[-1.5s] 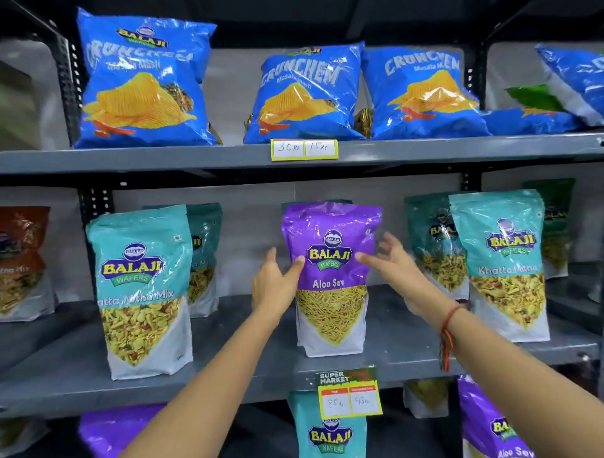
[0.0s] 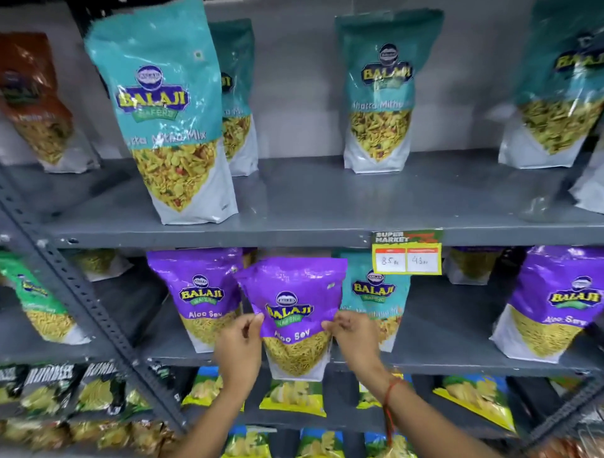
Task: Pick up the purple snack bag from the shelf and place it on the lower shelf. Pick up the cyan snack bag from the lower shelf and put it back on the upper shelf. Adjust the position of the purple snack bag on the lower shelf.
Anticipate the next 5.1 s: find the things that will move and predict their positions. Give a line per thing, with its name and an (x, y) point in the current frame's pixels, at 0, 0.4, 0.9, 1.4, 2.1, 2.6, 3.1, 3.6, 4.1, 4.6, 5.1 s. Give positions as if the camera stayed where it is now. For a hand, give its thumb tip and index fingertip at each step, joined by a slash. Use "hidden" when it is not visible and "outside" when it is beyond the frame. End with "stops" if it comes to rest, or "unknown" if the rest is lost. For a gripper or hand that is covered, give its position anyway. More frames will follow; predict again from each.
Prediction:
cyan Khatta Mitha snack bag: (375, 300) (375, 300) (375, 300) (376, 307) (419, 351) (394, 119) (374, 127) (373, 125) (404, 120) stops
left hand: (258, 312)/(260, 332) (262, 306)/(261, 308) (327, 301)/(325, 296) (349, 302)/(352, 304) (350, 323)/(346, 319) (322, 90)/(328, 99) (322, 102)/(326, 97) (366, 223)/(336, 180) (395, 210)/(369, 174) (379, 204)/(338, 163) (269, 324)/(252, 307)
right hand: (320, 323)/(338, 339) (316, 314)/(324, 326) (376, 303)/(380, 299) (402, 303)/(402, 312) (464, 329)/(474, 359) (451, 94)/(450, 121) (418, 110)/(413, 118) (383, 230)/(384, 185) (411, 219)/(412, 178) (430, 193)/(457, 154) (334, 324)/(342, 309)

